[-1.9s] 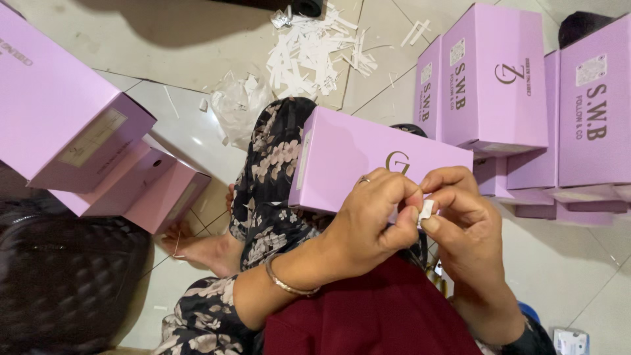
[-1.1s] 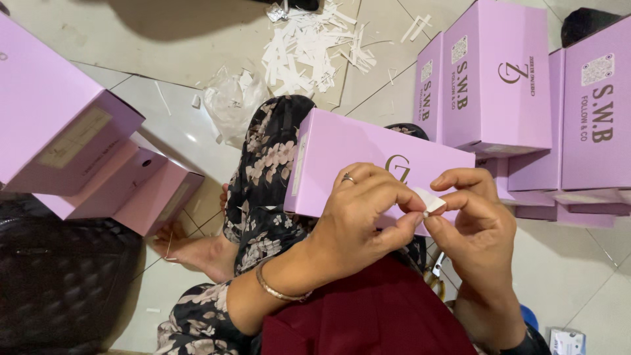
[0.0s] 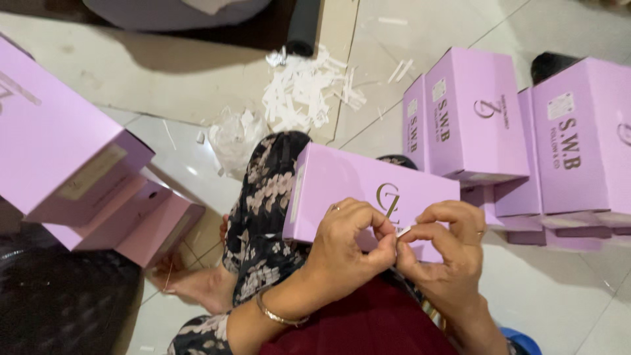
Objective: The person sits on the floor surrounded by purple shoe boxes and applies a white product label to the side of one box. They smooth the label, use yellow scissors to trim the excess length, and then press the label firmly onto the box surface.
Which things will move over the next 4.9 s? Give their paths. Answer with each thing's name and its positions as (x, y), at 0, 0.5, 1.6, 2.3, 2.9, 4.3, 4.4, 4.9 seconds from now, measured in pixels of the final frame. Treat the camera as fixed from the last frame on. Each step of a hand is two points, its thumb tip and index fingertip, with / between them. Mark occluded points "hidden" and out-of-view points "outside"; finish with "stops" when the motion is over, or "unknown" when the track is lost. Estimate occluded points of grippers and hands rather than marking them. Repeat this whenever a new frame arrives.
white product label: (403, 232) (407, 232) (406, 237) (405, 236) (399, 219) (407, 230) (406, 230) (412, 248)
left hand: (390, 241)/(383, 236) (395, 241)/(390, 235) (401, 246)/(398, 248) (399, 248)/(389, 243) (398, 245)/(392, 238) (397, 248)/(391, 243) (399, 251)/(392, 244) (398, 260)/(393, 252)
right hand: (402, 241)/(410, 238) (405, 241)/(413, 237) (409, 251)/(414, 249) (407, 248)/(416, 240) (413, 239)/(420, 234) (411, 249)/(419, 242) (410, 252)/(419, 246) (410, 259)/(417, 252)

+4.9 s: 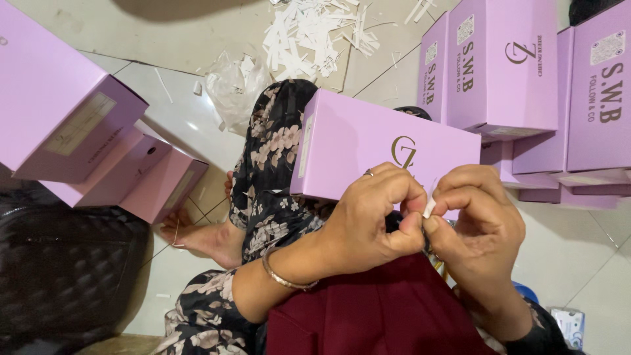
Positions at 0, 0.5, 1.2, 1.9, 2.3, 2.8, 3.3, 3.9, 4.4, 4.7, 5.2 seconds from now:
white product label: (430, 206) (429, 187) (428, 195) (426, 204) (429, 196) (420, 180) (422, 175) (400, 158) (414, 191) (423, 216) (419, 223)
left hand: (414, 219)/(410, 210) (413, 196)/(413, 192) (415, 206)/(411, 200) (420, 205)/(423, 206) (411, 197)/(410, 193) (418, 202)/(409, 185) (393, 180)/(392, 174) (381, 174)/(380, 168) (404, 217)/(399, 208) (405, 224)/(403, 216) (394, 233)/(402, 230)
right hand: (426, 217)/(435, 210) (430, 201)/(431, 199) (424, 206)/(434, 200) (431, 209)/(432, 207) (444, 205)/(435, 196) (426, 196)/(435, 184) (450, 185)/(453, 178) (447, 187)/(438, 165) (425, 194)/(429, 186) (450, 216)/(446, 210) (442, 218)/(449, 214)

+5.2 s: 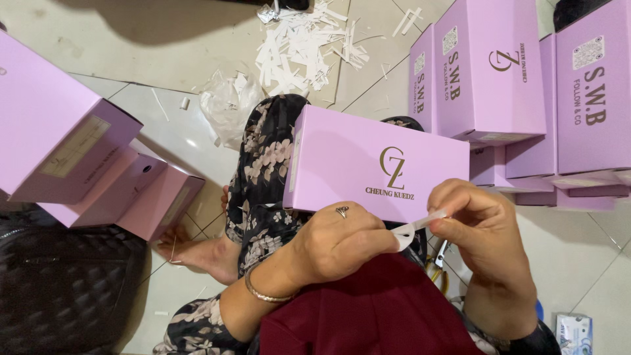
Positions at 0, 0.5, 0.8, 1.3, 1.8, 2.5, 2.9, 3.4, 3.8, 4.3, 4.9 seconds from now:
white product label: (409, 232) (372, 214) (381, 208) (387, 209) (400, 168) (383, 158) (375, 153) (378, 157) (374, 164) (377, 163) (379, 168)
left hand: (384, 242)/(391, 239) (353, 230)/(346, 228) (361, 220)/(353, 211) (364, 224)/(374, 231) (388, 191)/(376, 174) (375, 163)/(378, 163) (367, 161)/(370, 155) (374, 169)/(375, 154) (369, 177)/(373, 160) (373, 177)/(373, 168) (377, 181)/(375, 175)
right hand: (433, 225)/(440, 221) (527, 176)/(529, 172) (480, 191)/(479, 173) (460, 221)/(422, 211) (399, 256)/(418, 183) (419, 230)/(422, 167) (436, 197)/(448, 179) (479, 175)/(477, 175) (539, 201)/(547, 203) (535, 227)/(538, 226) (424, 278)/(445, 265)

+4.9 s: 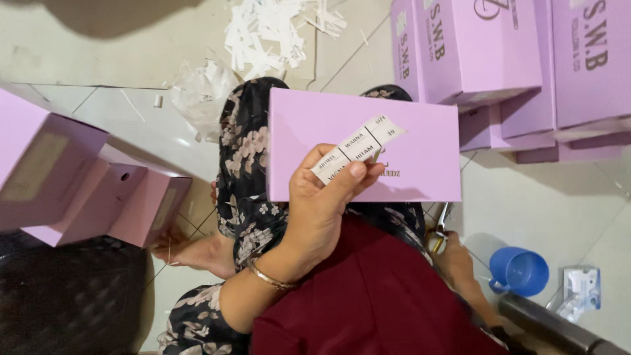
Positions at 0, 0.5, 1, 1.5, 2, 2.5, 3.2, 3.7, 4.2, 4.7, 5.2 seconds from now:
white product label: (357, 150) (352, 146) (337, 137) (334, 146) (331, 153) (333, 160) (334, 163) stops
yellow-handled scissors: (440, 235) (453, 235) (531, 209) (431, 205) (372, 221) (356, 214) (352, 213) (346, 216) (348, 216) stops
left hand: (356, 165)/(354, 158) (352, 157)/(350, 151) (338, 150)/(336, 144) (334, 162)/(331, 155) (333, 169)/(329, 166) (337, 176)/(331, 173) stops
right hand: (428, 247)/(448, 233) (451, 236)/(451, 225) (565, 214)/(522, 186) (460, 230)/(443, 156) (408, 245)/(402, 156) (397, 240)/(395, 153) (399, 238)/(395, 153) (401, 240)/(395, 150) (398, 239)/(395, 150) (404, 237)/(397, 150) (407, 238)/(396, 151)

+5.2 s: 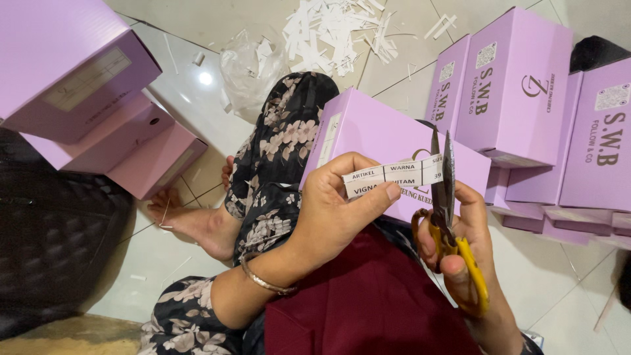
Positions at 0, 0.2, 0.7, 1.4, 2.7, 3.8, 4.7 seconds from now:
white product label: (394, 177) (396, 175) (397, 177) (397, 178) (398, 179) (394, 178) (410, 181)
yellow-handled scissors: (445, 227) (446, 226) (453, 228) (455, 228) (470, 229) (544, 214) (471, 269)
left hand: (394, 188)/(388, 184) (395, 190)/(390, 184) (396, 191)/(391, 185) (393, 192)/(389, 186) (395, 194)/(389, 188) (391, 194)/(388, 182) (410, 194)/(404, 166)
right hand: (454, 262)/(439, 181) (457, 255)/(438, 181) (476, 276)/(447, 177) (474, 281)/(449, 169) (525, 299)/(455, 168) (502, 221)/(581, 199) (530, 231)/(585, 222)

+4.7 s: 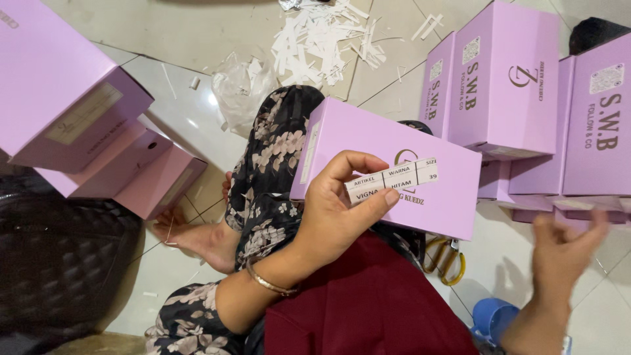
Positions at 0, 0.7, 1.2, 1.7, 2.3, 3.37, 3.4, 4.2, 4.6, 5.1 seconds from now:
white product label: (391, 181) (414, 206) (424, 249) (421, 206) (504, 161) outside outside (515, 179) (529, 189) (587, 127)
purple shoe box: (386, 168) (386, 168) (386, 168) (386, 168) (386, 168) (437, 178) (442, 179) (381, 161) (396, 178) (398, 195)
left hand: (392, 195)/(385, 168) (424, 237)/(412, 193) (399, 240)/(423, 205) (380, 204)/(392, 177) (219, 137)/(233, 113) (335, 198)/(298, 105) (336, 195)/(298, 103) (316, 186)/(284, 134) (305, 236)/(279, 131) (302, 226)/(308, 131)
right hand: (538, 223)/(595, 210) (442, 213)/(537, 143) (453, 237)/(543, 146) (448, 209)/(534, 139) (528, 188)/(608, 164) (564, 238)/outside (562, 236)/outside (446, 204)/(519, 200) (451, 226)/(541, 212) (508, 213)/outside

